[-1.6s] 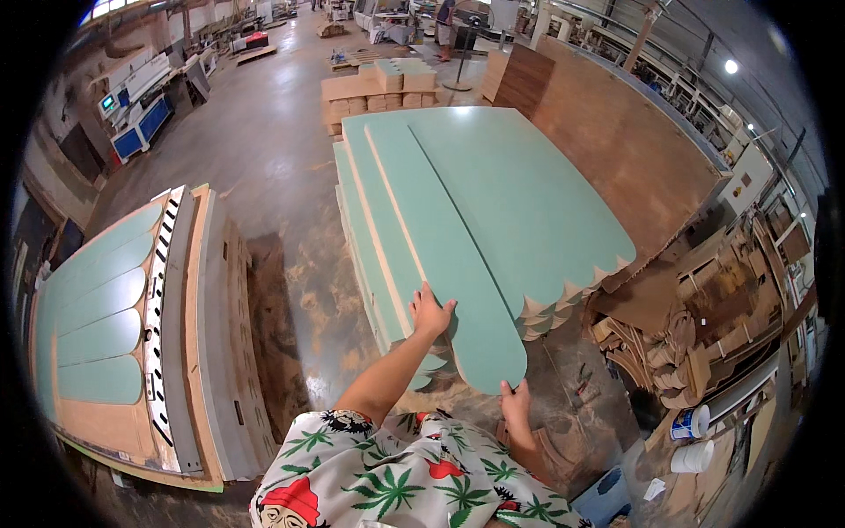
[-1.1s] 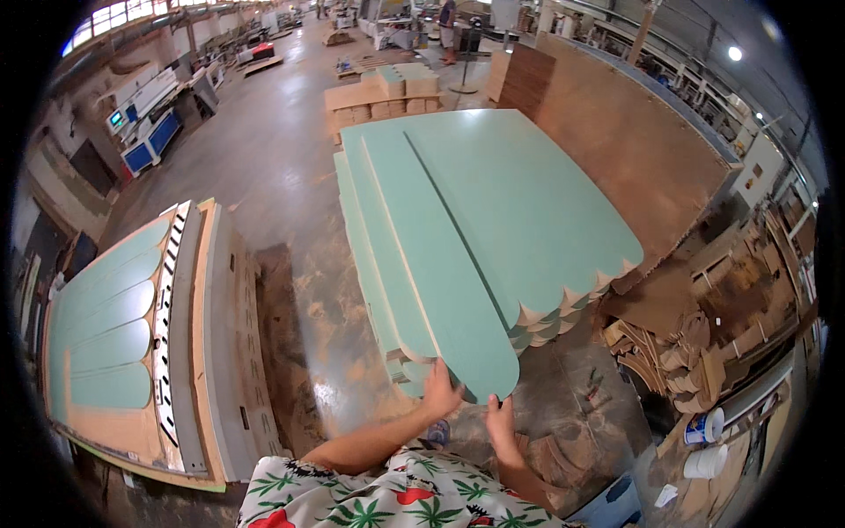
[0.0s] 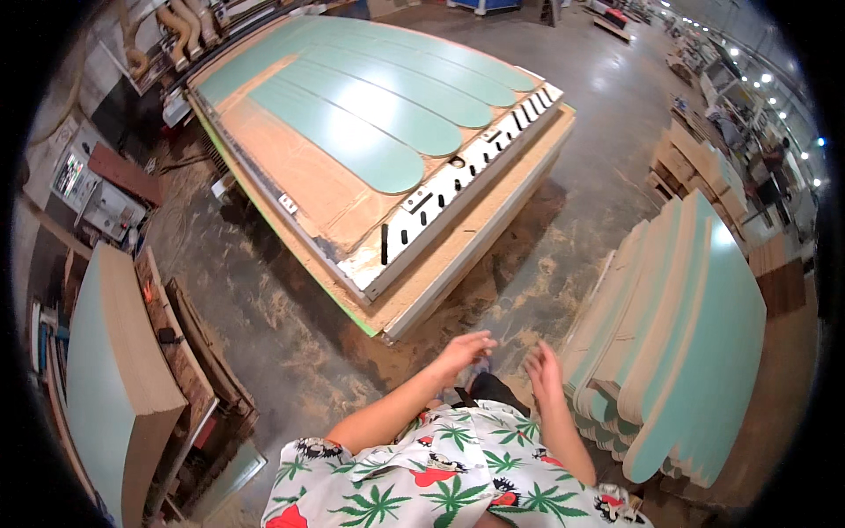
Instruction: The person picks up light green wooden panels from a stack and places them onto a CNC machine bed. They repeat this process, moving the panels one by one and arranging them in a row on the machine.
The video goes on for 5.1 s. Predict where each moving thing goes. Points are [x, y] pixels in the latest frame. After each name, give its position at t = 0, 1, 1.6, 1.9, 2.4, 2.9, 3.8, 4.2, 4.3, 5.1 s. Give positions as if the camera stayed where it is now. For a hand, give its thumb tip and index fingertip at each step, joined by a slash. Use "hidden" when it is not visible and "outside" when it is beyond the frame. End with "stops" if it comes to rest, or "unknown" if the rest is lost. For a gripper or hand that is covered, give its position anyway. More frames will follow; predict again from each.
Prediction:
light green round-ended panel: [330, 132] [320, 115] [323, 126] [322, 126] [324, 117] [336, 114] [598, 412] [643, 419] [654, 424] [710, 357]
left hand: [486, 340]/[490, 334] [364, 282]/[367, 278] [383, 211]/[367, 212] [382, 210]/[377, 208] [371, 201]/[381, 204] [333, 193]/[336, 189] [600, 325]/[589, 328] [643, 319]/[629, 316] [652, 318]/[639, 325] [691, 344]/[688, 332]
right hand: [546, 345]/[538, 344] [370, 130]/[387, 132] [398, 171]/[410, 158] [397, 179]/[404, 164] [388, 160]/[389, 139] [420, 187]/[418, 149] [633, 492]/[635, 489] outside/[575, 527] outside outside/[593, 525]

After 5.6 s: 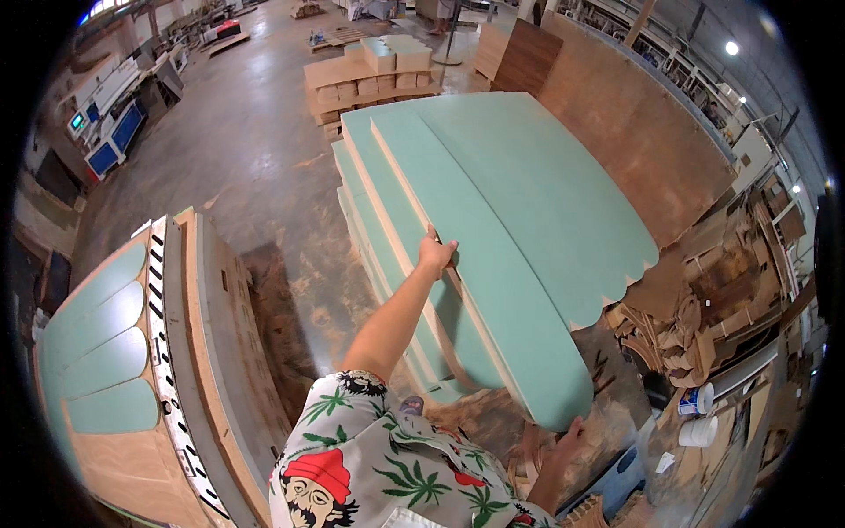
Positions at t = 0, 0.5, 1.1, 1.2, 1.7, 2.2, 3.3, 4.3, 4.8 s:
light green round-ended panel: [478, 257] [497, 281] [499, 284] [505, 288] [513, 303] [177, 215] stops
left hand: [455, 243]/[429, 227] [452, 266]/[430, 247] [479, 314]/[463, 293] [490, 328]/[476, 310] [527, 391]/[516, 382] [411, 425]/[406, 400] [199, 491]/[202, 488] [155, 435]/[157, 438] [155, 441]/[158, 438]
right hand: [583, 419]/[569, 428] [550, 419]/[549, 417] [542, 416]/[541, 416] [544, 416]/[545, 415] [538, 417]/[547, 408] [480, 434]/[477, 437] [143, 394]/[148, 395] [140, 395]/[135, 379] [139, 393]/[133, 379]

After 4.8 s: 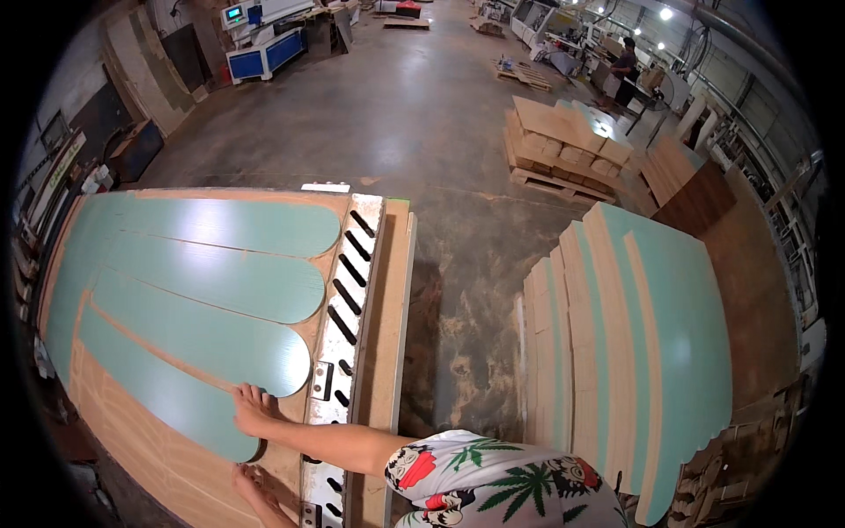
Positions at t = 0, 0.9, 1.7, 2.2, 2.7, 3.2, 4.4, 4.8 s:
light green round-ended panel: [158, 389] [184, 506] hidden [687, 523] [697, 465] [713, 442] [689, 449] [677, 345]
left hand: [238, 465]/[244, 462] [208, 493]/[202, 477] outside/[419, 513] [644, 478]/[630, 473] [658, 446]/[646, 431] [662, 421]/[654, 397] [576, 479]/[571, 467] [518, 447]/[510, 435]
right hand: [242, 411]/[237, 388] [271, 484]/[265, 474] outside outside outside [667, 522]/[660, 522] [652, 510]/[653, 504] [659, 498]/[654, 496]

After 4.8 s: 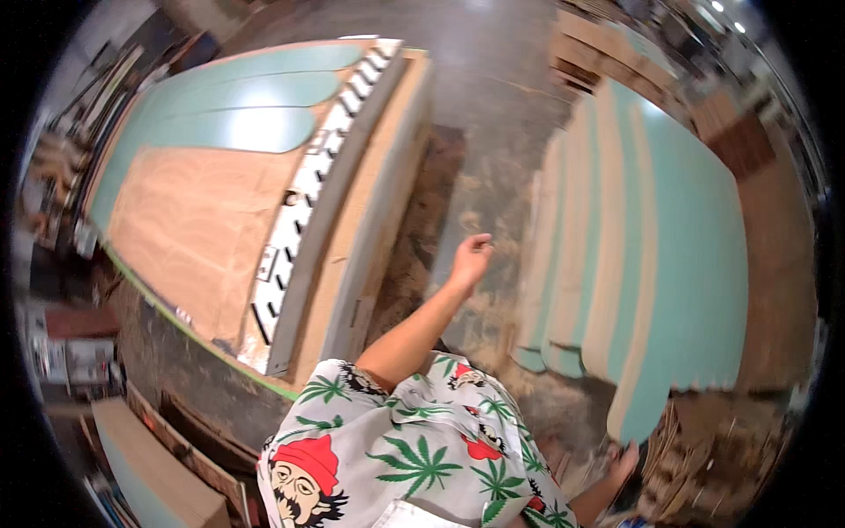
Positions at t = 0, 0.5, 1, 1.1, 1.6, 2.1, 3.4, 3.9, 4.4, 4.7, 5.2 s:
light green round-ended panel: [224, 128] [224, 128] [225, 124] [222, 121] [208, 117] [223, 117] [564, 137] [596, 153] [608, 159] [605, 160] [605, 151]
left hand: [489, 246]/[486, 237] [299, 165]/[283, 166] [284, 168]/[281, 176] [283, 170]/[285, 178] [276, 148]/[283, 152] [250, 165]/[253, 167] [530, 65]/[541, 82] [584, 163]/[578, 162] [593, 148]/[589, 143] [595, 143]/[589, 133] [524, 116]/[520, 110]
right hand: [635, 441]/[629, 438] [387, 161]/[388, 143] [307, 146]/[308, 126] [307, 142]/[307, 126] [281, 115]/[275, 96] [314, 112]/[315, 105] [590, 289]/[583, 287] [575, 394]/[562, 392] [612, 338]/[604, 342] [616, 327]/[612, 336] [638, 314]/[639, 322]

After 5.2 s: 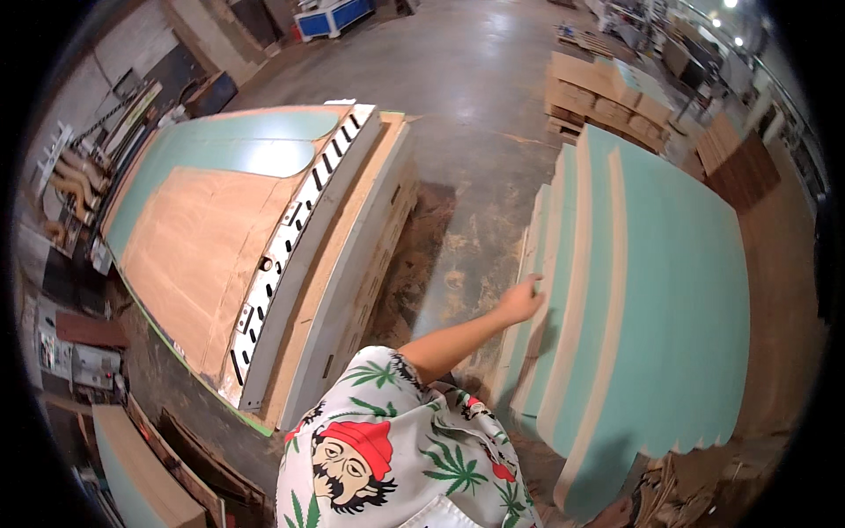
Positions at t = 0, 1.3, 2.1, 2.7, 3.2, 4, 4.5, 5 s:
light green round-ended panel: [238, 153] [249, 125] [213, 151] [320, 134] [468, 152] [477, 98] stops
light green round-ended panel: [257, 125] [257, 125] [257, 125] [257, 125] [257, 125] [257, 125] [257, 125] [287, 104]
left hand: [542, 294]/[537, 277] [282, 195]/[278, 202] [277, 188]/[281, 192] [272, 148]/[291, 153] [455, 159]/[452, 159] [530, 241]/[530, 237] [346, 138]/[340, 139] [319, 149]/[314, 151]
right hand: [628, 499]/[629, 502] [303, 168]/[305, 158] [280, 159]/[278, 153] [395, 108]/[400, 104] [569, 303]/[574, 317] [601, 430]/[603, 448] [423, 133]/[423, 127] [335, 132]/[339, 123]

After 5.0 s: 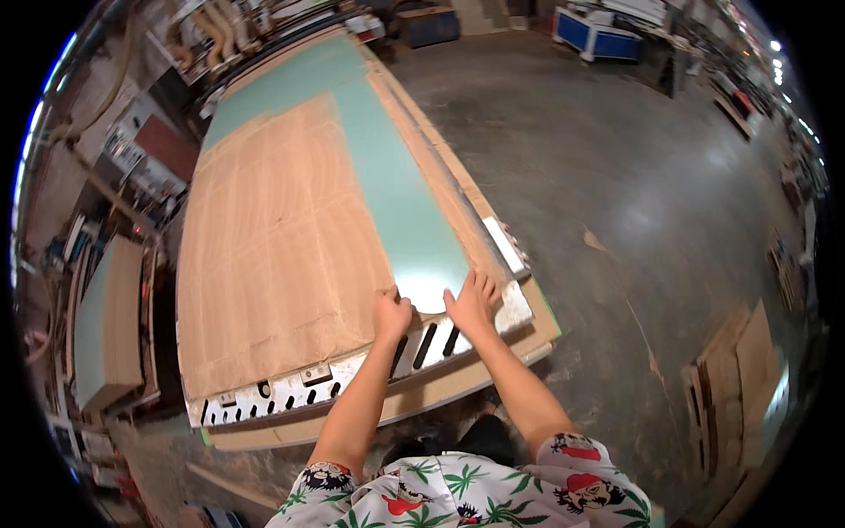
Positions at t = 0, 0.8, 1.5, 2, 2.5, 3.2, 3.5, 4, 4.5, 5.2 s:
light green round-ended panel: [393, 185] [379, 169] [354, 268] outside outside outside outside outside outside outside
left hand: [404, 300]/[399, 287] [420, 291]/[423, 290] [374, 246]/[382, 240] [493, 346]/[507, 349] [551, 527]/[553, 522] outside outside outside outside [575, 488]/[573, 489]
right hand: [451, 293]/[474, 272] [467, 275]/[473, 234] [502, 394]/[512, 386] outside outside outside outside outside outside outside

